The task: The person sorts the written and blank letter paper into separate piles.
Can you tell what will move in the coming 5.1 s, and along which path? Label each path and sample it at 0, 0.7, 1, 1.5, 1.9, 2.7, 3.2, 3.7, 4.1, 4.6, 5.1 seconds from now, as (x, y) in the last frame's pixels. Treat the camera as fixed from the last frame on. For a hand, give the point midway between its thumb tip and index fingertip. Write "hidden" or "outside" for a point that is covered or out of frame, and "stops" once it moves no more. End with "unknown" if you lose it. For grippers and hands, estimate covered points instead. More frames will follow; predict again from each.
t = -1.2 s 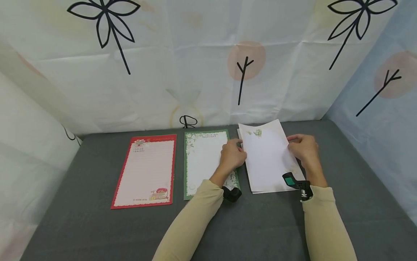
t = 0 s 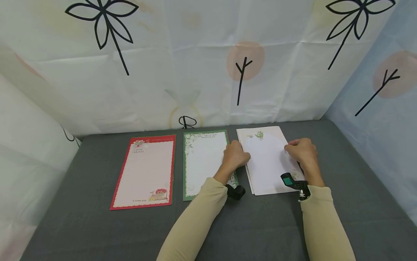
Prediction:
left hand: (242, 155) (244, 155) (243, 155) (242, 155) (230, 147) (192, 147) (184, 149) (183, 152) (185, 155) stops
right hand: (289, 147) (288, 146) (287, 146) (288, 145) (283, 140) (253, 139) (234, 147) (231, 151) stops

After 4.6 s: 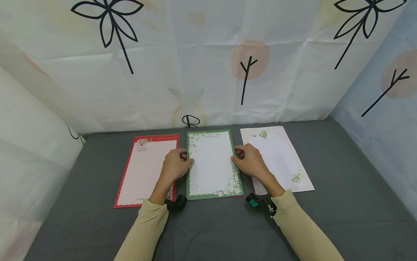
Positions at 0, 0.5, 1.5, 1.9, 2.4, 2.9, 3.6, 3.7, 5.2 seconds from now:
green-bordered letter paper: (212, 163) (212, 162) (211, 157) (205, 152) (192, 147) (173, 149) (157, 160) (156, 161) (152, 168)
left hand: (189, 156) (189, 155) (186, 151) (177, 147) (162, 142) (144, 143) (129, 150) (128, 151) (128, 158)
right hand: (233, 153) (233, 152) (234, 146) (231, 143) (217, 137) (199, 138) (180, 146) (179, 147) (173, 158)

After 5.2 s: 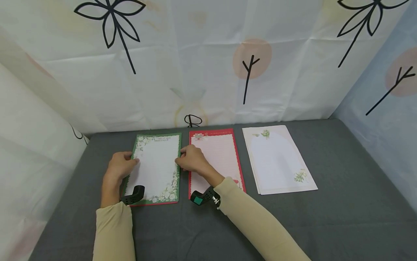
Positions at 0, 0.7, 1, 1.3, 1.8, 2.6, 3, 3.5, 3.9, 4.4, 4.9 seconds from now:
red-bordered letter paper: (216, 162) (216, 162) (216, 162) (216, 162) (216, 162) (216, 162) (215, 163) (214, 163) (215, 161) (216, 158) (224, 152)
left hand: (131, 157) (133, 151) (142, 147) (157, 144) (182, 148) (192, 156) (192, 159) (192, 159) (192, 154) (191, 151) (198, 145)
right hand: (176, 158) (178, 153) (183, 151) (194, 148) (218, 146) (234, 152) (234, 154) (234, 153) (234, 150) (237, 146) (248, 139)

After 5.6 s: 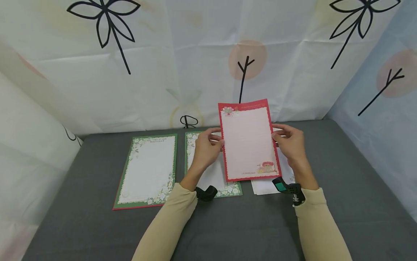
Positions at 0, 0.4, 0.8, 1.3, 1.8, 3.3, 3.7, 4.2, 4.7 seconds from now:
red-bordered letter paper: (248, 141) (264, 144) (270, 151) (269, 156) stops
left hand: (223, 135) (238, 137) (244, 143) (244, 149) (245, 153) (244, 147) (233, 143) (210, 141) (192, 144)
right hand: (273, 129) (288, 131) (293, 136) (293, 144) (290, 146) (289, 142) (281, 138) (265, 137) (248, 140)

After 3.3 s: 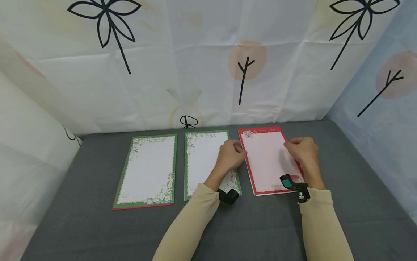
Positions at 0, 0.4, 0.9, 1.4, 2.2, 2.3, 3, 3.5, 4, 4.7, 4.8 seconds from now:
left hand: (244, 147) (233, 143) (210, 141) (192, 144) (187, 151) (187, 152) (187, 156) (187, 157) (187, 155) (184, 150) (183, 149)
right hand: (289, 143) (280, 138) (265, 137) (248, 140) (231, 151) (230, 152) (228, 156) (228, 156) (228, 154) (229, 147) (229, 146)

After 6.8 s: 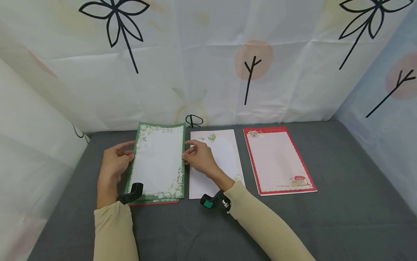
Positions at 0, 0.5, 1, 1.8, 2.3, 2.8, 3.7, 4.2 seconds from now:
left hand: (131, 149) (129, 153) (130, 154) (132, 156) (130, 152) (145, 145) (186, 148) (192, 152)
right hand: (182, 149) (179, 153) (177, 158) (179, 160) (180, 152) (194, 148) (228, 148) (235, 153)

